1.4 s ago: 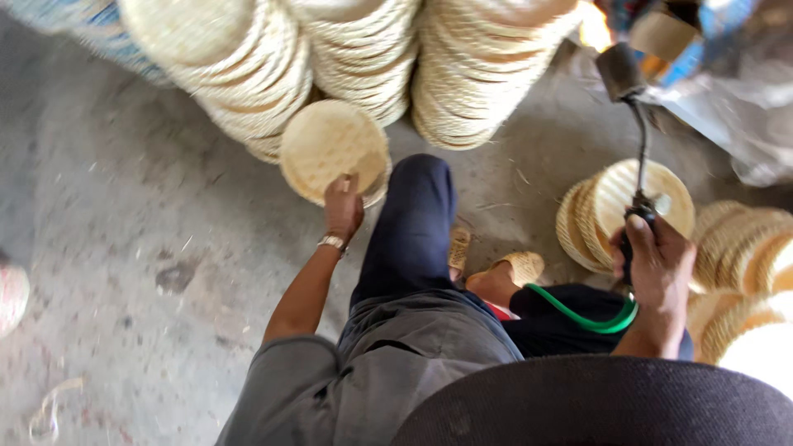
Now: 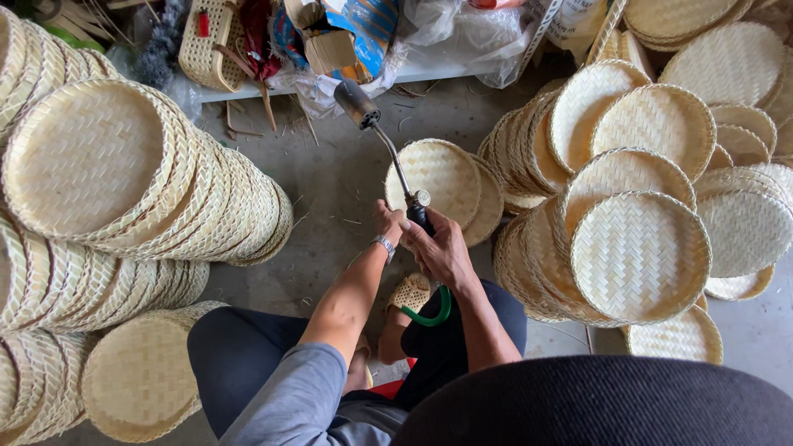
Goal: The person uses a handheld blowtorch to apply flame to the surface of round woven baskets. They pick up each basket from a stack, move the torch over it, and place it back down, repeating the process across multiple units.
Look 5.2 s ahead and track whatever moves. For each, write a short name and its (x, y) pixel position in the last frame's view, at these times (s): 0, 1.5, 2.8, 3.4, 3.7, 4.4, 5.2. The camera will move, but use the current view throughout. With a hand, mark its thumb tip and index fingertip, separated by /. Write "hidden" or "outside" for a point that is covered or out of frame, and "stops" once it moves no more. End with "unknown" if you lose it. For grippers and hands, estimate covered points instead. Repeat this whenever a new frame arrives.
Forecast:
blowtorch with green hose: (401, 177) (295, 300) (308, 273) (300, 274) (291, 266) (232, 280) (302, 277)
round woven basket: (434, 186) outside (28, 319) (45, 327) (69, 323) (132, 305) (86, 297)
left hand: (399, 210)/(390, 206) (98, 314)/(62, 298) (117, 327)/(90, 312) (120, 330)/(93, 312) (128, 325)/(105, 312) (168, 311)/(157, 294) (153, 312)/(143, 298)
right hand: (403, 223)/(410, 234) (326, 345)/(338, 347) (337, 305)/(358, 312) (335, 303)/(358, 320) (328, 297)/(356, 317) (288, 315)/(310, 322) (340, 318)/(357, 329)

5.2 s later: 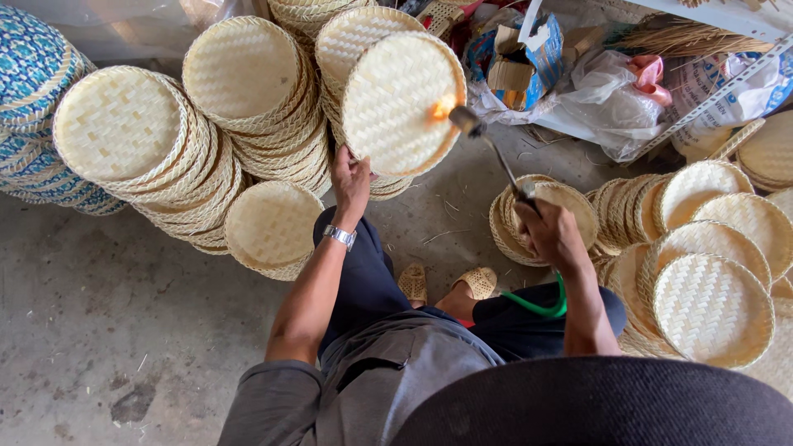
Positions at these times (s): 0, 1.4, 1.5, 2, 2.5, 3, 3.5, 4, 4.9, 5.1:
blowtorch with green hose: (506, 170) (512, 149) (524, 145) (484, 182) (480, 196) (485, 175) (497, 161) (499, 153) (510, 149) (483, 150)
round woven basket: (404, 104) (459, 219) (457, 219) (427, 140) (370, 90) (367, 103) (368, 111) (369, 119) (398, 136) (411, 138)
left hand: (369, 156)/(363, 145) (417, 170)/(420, 166) (406, 177)/(409, 177) (382, 171)/(376, 174) (351, 159)/(343, 155) (348, 171)/(340, 164) (343, 175)/(337, 170) (340, 180)/(333, 169) (354, 180)/(352, 172) (367, 178)/(362, 177)
right hand: (518, 208)/(518, 226) (512, 198)/(521, 192) (523, 187)/(529, 187) (498, 228)/(502, 230) (493, 237)/(500, 232) (501, 211)/(504, 209) (514, 195)/(526, 211) (515, 187)/(524, 206) (521, 183)/(528, 206) (503, 187)/(505, 198)

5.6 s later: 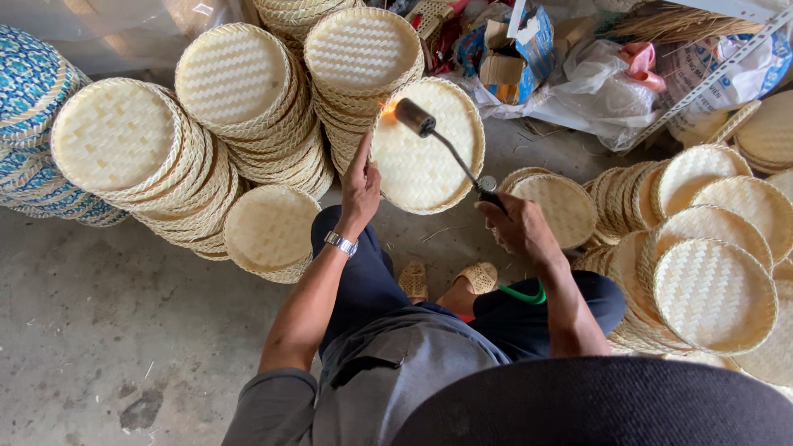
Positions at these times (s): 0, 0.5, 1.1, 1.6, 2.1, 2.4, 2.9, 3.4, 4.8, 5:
blowtorch with green hose: (463, 166) (557, 174) (548, 187) (538, 170) (533, 168) (530, 159) (482, 158) (461, 177) (514, 171) (510, 179)
round woven basket: (428, 146) (449, 179) (436, 100) (414, 104) (409, 110) (404, 113) (398, 107) (390, 101) (356, 96) (354, 78)
left hand: (374, 162)/(366, 135) (413, 194)/(431, 157) (409, 122)/(398, 120) (376, 116)/(374, 120) (345, 118)/(355, 115) (340, 121)/(349, 116) (336, 120)/(343, 114) (324, 118)/(339, 108) (281, 119)/(296, 104) (281, 115)/(298, 98)
right hand: (487, 206)/(494, 221) (561, 217)/(559, 238) (559, 232)/(555, 252) (542, 214)/(538, 236) (540, 213)/(536, 233) (538, 203)/(534, 223) (502, 205)/(506, 225) (484, 214)/(488, 229) (539, 211)/(543, 234) (532, 217)/(536, 240)

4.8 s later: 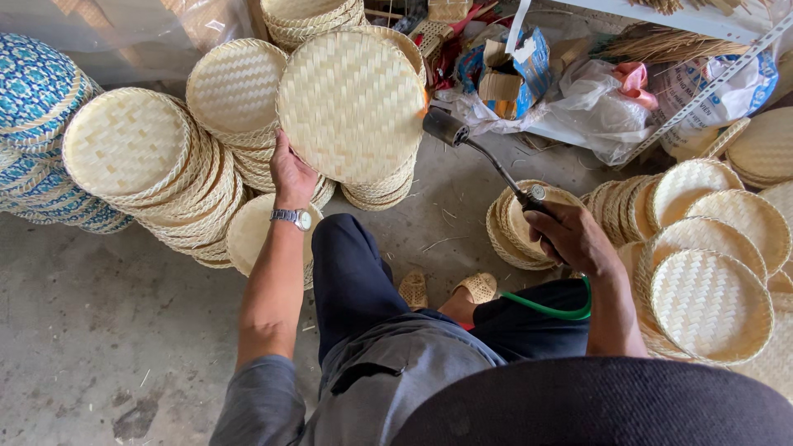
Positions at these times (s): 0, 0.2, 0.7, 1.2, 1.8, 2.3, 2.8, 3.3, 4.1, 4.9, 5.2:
blowtorch with green hose: (506, 176) (502, 184) (485, 201) (518, 161) (485, 162) (484, 175) (468, 196) (471, 178) (502, 167) (530, 185) (527, 185)
round woven basket: (351, 107) (348, 90) (358, 92) (374, 112) (404, 120) (380, 87) (360, 88) (372, 94) (287, 149) (268, 232) (268, 232)
left hand: (277, 130)/(292, 115) (276, 126)/(293, 110) (284, 122)/(298, 108) (298, 124)/(311, 115) (355, 139)/(360, 139) (335, 124)/(337, 110) (319, 114)/(319, 99) (341, 130)/(338, 114) (272, 189)/(269, 175) (301, 273)/(304, 265) (302, 274)/(305, 263)
right hand: (531, 214)/(536, 237) (524, 221)/(529, 243) (512, 233)/(517, 254) (536, 201)/(538, 227) (504, 205)/(508, 224) (505, 218)/(508, 232) (492, 234)/(500, 251) (493, 220)/(501, 238) (519, 212)/(514, 227) (534, 224)/(533, 246) (533, 228)/(531, 251)

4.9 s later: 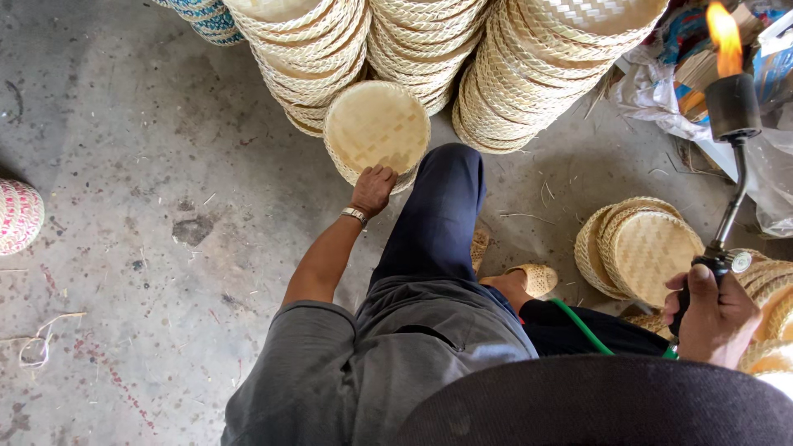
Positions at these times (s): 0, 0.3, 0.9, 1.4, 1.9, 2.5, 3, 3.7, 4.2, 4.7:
blowtorch with green hose: (727, 223) (721, 221) (726, 226) (748, 230) (778, 223) outside outside outside outside (762, 266)
round woven basket: (655, 256) (655, 256) (655, 256) (655, 256) (655, 256) (655, 256) (640, 251) (588, 257) (558, 219) (623, 105)
round woven basket: hidden hidden hidden hidden hidden hidden hidden (607, 252) (583, 236) (594, 254)
left hand: (387, 186)/(393, 180) (387, 188)/(394, 179) (350, 156)/(321, 138) (347, 158)/(318, 156) (395, 205)/(391, 203) (619, 237)/(625, 228) (618, 251)/(609, 253) (558, 259)/(545, 249) (524, 216)/(521, 198) (551, 136)/(555, 106)
right hand: (702, 268)/(679, 289) (694, 271)/(671, 292) (695, 270)/(670, 291) (711, 267)/(692, 268) (738, 258)/(714, 267) outside outside/(772, 276) outside/(781, 280) (765, 294)/(735, 303) (726, 305)/(695, 317)

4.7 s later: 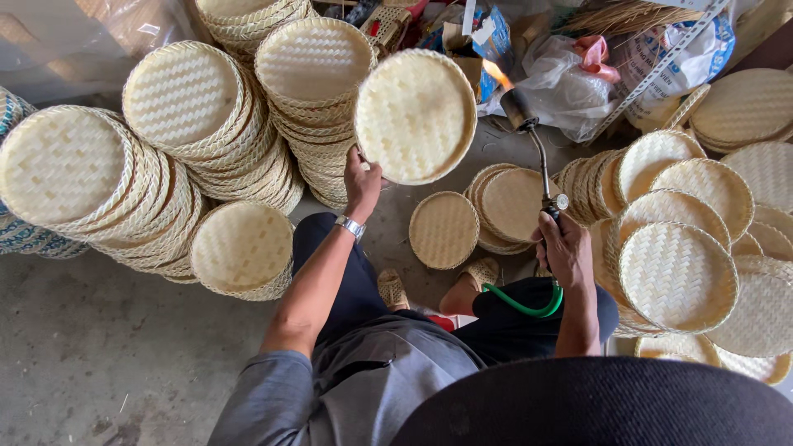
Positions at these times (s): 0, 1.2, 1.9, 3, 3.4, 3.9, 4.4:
blowtorch with green hose: (545, 177) (491, 175) (504, 153) (497, 143) (488, 146) (473, 154) (464, 165)
round woven basket: (415, 116) (369, 72) (377, 94) (393, 121) (397, 132) (401, 141) (400, 150)
left hand: (377, 164)/(367, 143) (348, 144)/(322, 125) (348, 156)/(326, 137) (346, 165)/(334, 141) (347, 165)/(337, 141) (351, 163)/(342, 140) (353, 162)/(350, 139)
right hand: (544, 215)/(538, 234) (499, 212)/(505, 216) (512, 191)/(518, 211) (510, 179)/(514, 204) (500, 183)/(505, 204) (488, 194)/(492, 204) (482, 203)/(486, 207)

